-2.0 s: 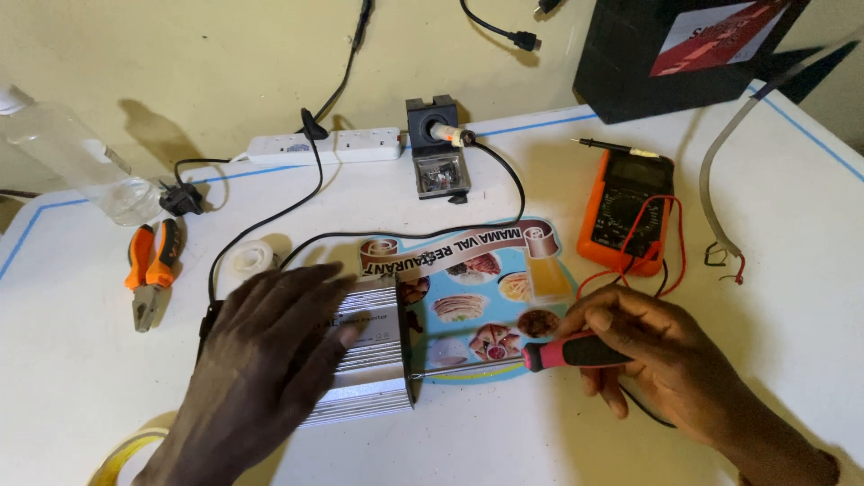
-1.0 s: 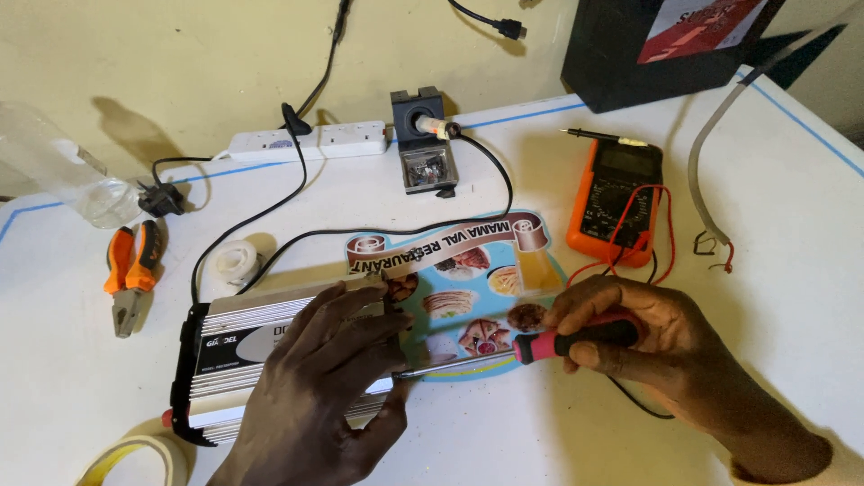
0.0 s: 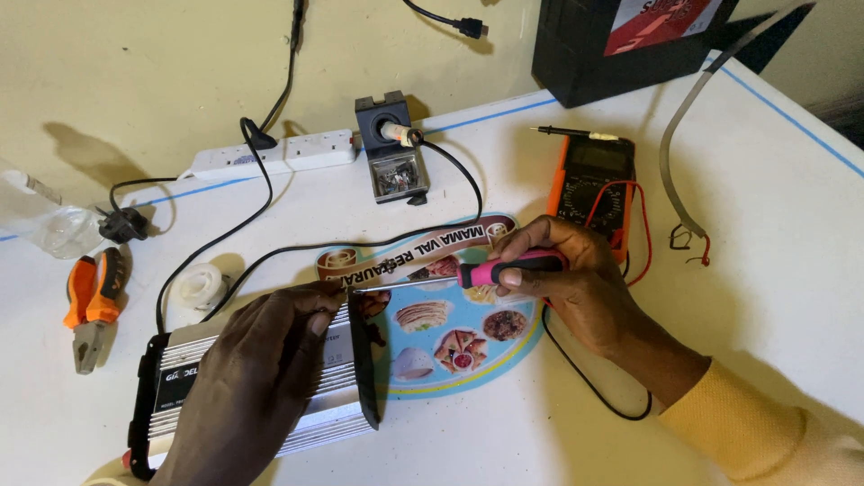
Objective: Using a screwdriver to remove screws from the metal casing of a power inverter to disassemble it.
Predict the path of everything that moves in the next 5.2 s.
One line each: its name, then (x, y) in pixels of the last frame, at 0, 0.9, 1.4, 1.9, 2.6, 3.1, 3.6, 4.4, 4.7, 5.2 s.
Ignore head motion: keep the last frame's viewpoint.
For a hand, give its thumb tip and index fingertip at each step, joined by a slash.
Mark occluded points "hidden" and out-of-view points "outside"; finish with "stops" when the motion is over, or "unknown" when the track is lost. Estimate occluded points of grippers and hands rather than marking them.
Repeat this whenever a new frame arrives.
pink and black screwdriver: (466, 275) (469, 304) (470, 288) (469, 295) (472, 295) (474, 338) (471, 344) (547, 227) (537, 234) (494, 309)
silver power inverter: (254, 381) (241, 403) (232, 408) (240, 408) (247, 405) (249, 401) (247, 409) (243, 415) (270, 406) (267, 398)
left hand: (322, 324)/(332, 305) (330, 334)/(343, 320) (306, 327)/(327, 322) (202, 300)/(203, 286) (359, 339)/(365, 319) (356, 336)/(361, 315) (395, 368)/(396, 346) (374, 278)/(411, 273) (432, 285)/(468, 252) (386, 307)/(379, 275)
right hand: (506, 278)/(511, 261) (502, 287)/(478, 285) (523, 306)/(506, 260) (520, 307)/(508, 269) (526, 293)/(509, 263) (497, 310)/(491, 289) (491, 341)/(487, 306) (579, 222)/(566, 217) (555, 251)/(553, 227) (517, 323)/(507, 293)

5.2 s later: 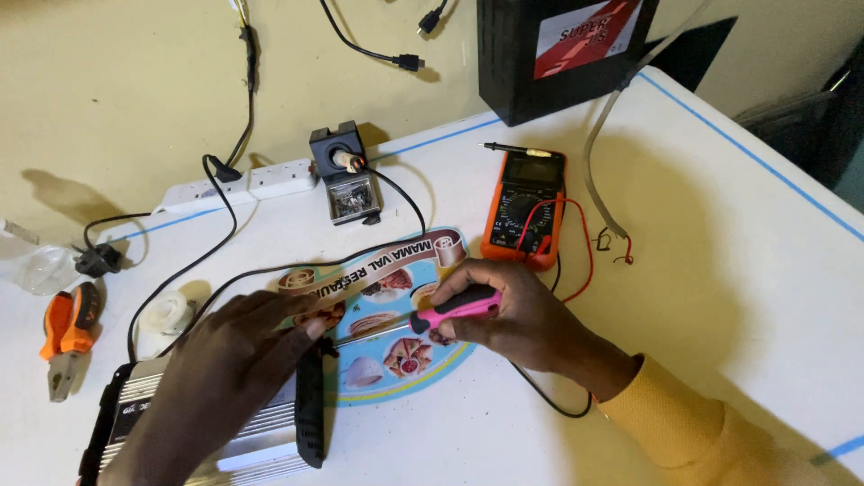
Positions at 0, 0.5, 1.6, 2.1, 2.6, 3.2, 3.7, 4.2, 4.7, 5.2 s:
pink and black screwdriver: (420, 321) (411, 314) (410, 326) (412, 336) (413, 330) (418, 325) (414, 339) (412, 337) (411, 335) (418, 341)
silver power inverter: (209, 416) (206, 419) (206, 423) (205, 427) (207, 425) (199, 430) stops
left hand: (314, 325)/(316, 297) (297, 334)/(310, 333) (304, 336)/(313, 343) (304, 343)/(317, 351) (303, 338)/(310, 355) (294, 340)/(300, 362) (293, 344)/(317, 340) (295, 343)/(320, 339) (317, 335)/(312, 357) (315, 332)/(305, 361)
right hand: (439, 332)/(433, 305) (435, 324)/(412, 304) (419, 335)/(412, 320) (431, 337)/(414, 330) (443, 343)/(413, 303) (479, 332)/(476, 303) (474, 339)/(450, 328) (437, 344)/(435, 324) (447, 326)/(437, 314) (448, 330)/(434, 331)

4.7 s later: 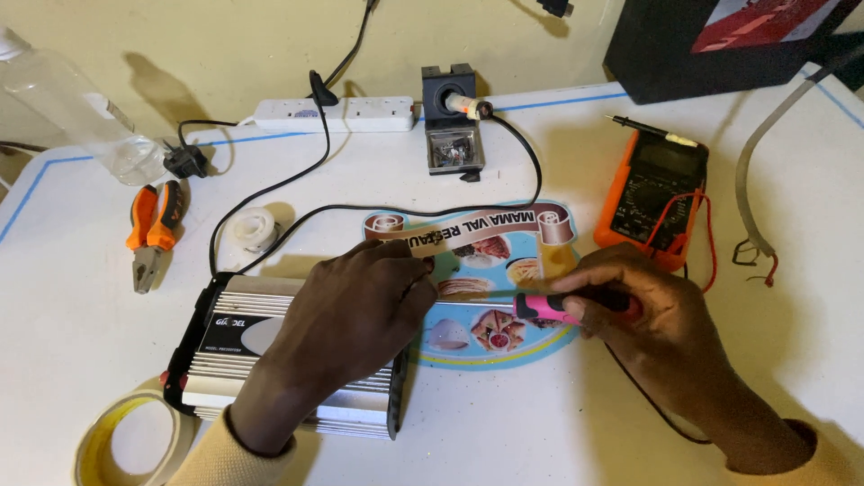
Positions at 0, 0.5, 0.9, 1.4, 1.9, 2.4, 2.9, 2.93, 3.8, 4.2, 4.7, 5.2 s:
pink and black screwdriver: (522, 306) (523, 314) (523, 308) (522, 308) (531, 306) (543, 298) (541, 361) (534, 366) (512, 400) stops
left hand: (424, 283)/(408, 305) (424, 281)/(402, 308) (424, 279)/(405, 309) (419, 280)/(405, 304) (421, 287)/(409, 309) (415, 306)/(421, 292) (414, 283)/(424, 288) (421, 282)/(427, 282) (398, 280)/(380, 305) (395, 276)/(375, 306) (396, 270)/(378, 302) (395, 269)/(378, 299)
right hand: (568, 306)/(557, 290) (564, 311)/(541, 308) (555, 311)/(547, 284) (571, 296)/(557, 284) (568, 317)/(560, 291) (588, 312)/(582, 279) (581, 367)/(561, 337) (568, 375)/(546, 351) (518, 418)/(514, 401) (522, 416)/(521, 396) (521, 417)/(520, 397) (518, 412)/(516, 392)

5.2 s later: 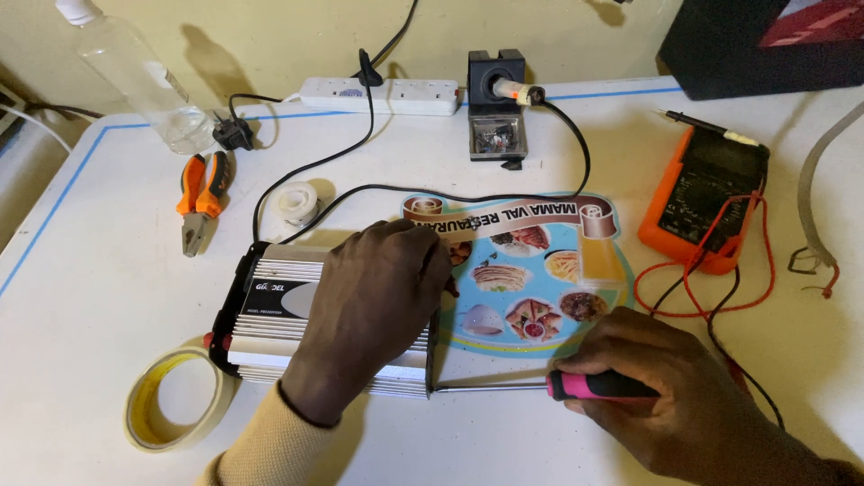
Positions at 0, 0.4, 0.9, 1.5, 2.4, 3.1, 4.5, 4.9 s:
pink and black screwdriver: (552, 385) (560, 400) (531, 412) (549, 419) (565, 404) (597, 387) (566, 391) (568, 401)
silver power inverter: (327, 317) (321, 321) (318, 315) (307, 321) (309, 323) (318, 329) (336, 321) (343, 318)
left hand: (439, 248)/(420, 277) (437, 245)/(419, 271) (431, 246)/(419, 272) (342, 278)/(338, 244) (350, 280)/(339, 249) (349, 279)/(336, 251) (364, 275)/(354, 248) (367, 277)/(357, 246)
right hand: (557, 398)/(556, 378) (582, 397)/(565, 390) (547, 425)/(531, 398) (547, 440)/(557, 427) (620, 423)/(594, 397) (665, 410)/(645, 377) (591, 407)/(572, 380) (567, 416)/(573, 418)

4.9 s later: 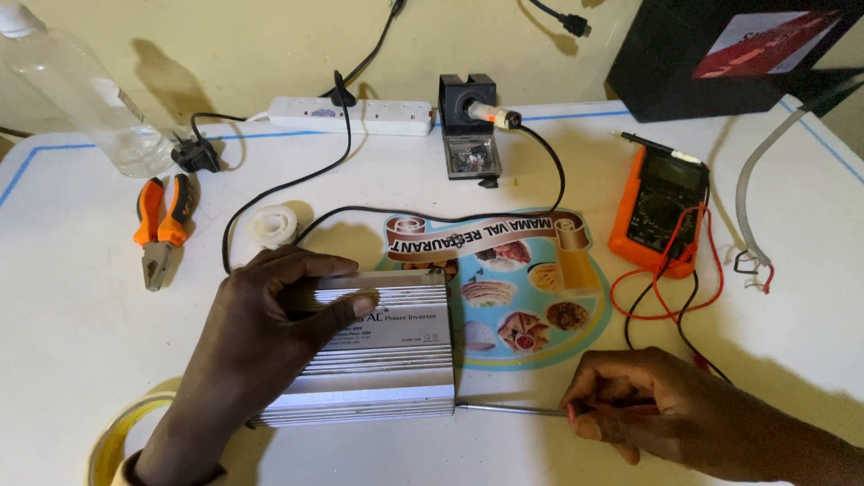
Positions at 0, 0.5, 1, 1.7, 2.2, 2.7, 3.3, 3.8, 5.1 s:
pink and black screwdriver: (570, 412) (576, 399) (575, 391) (580, 400) (579, 398) (582, 408) (583, 401) (602, 397) (649, 371)
right hand: (571, 426)/(575, 427) (593, 407)/(579, 400) (586, 396)/(576, 368) (610, 412)/(619, 405) (645, 418)/(642, 403) (630, 436)/(645, 430) (633, 429)/(628, 383) (645, 426)/(650, 395) (473, 294)/(479, 289)

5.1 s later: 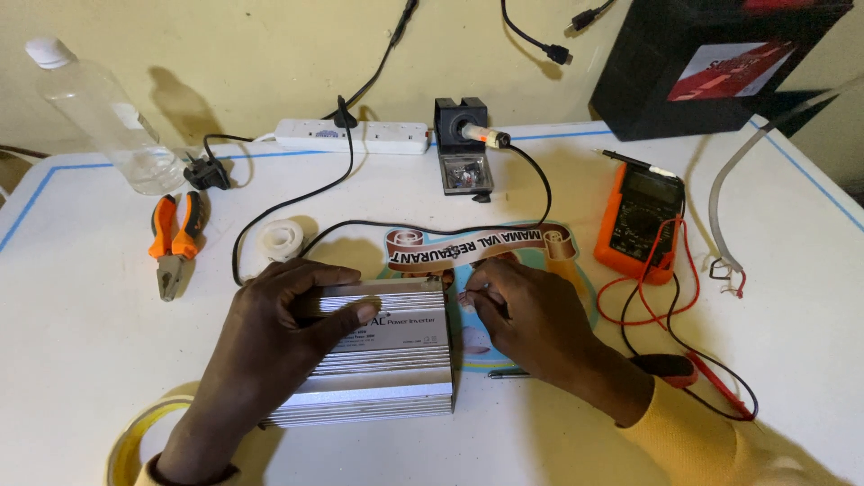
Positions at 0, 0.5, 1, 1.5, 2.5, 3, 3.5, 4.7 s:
silver power inverter: (344, 352) (373, 357) (378, 358) (402, 349) (398, 354) (394, 357) (396, 357) (395, 350)
left hand: (371, 310)/(360, 283) (380, 314)/(374, 287) (353, 330)/(347, 289) (300, 338)/(313, 299) (264, 359)/(296, 299) (264, 360)/(291, 293) (263, 358)/(294, 295) (399, 401)/(363, 270)
right hand: (467, 301)/(473, 296) (466, 407)/(447, 283) (485, 412)/(471, 292) (504, 400)/(489, 296) (505, 396)/(469, 281) (503, 395)/(466, 277) (502, 399)/(482, 291) (516, 339)/(491, 283)

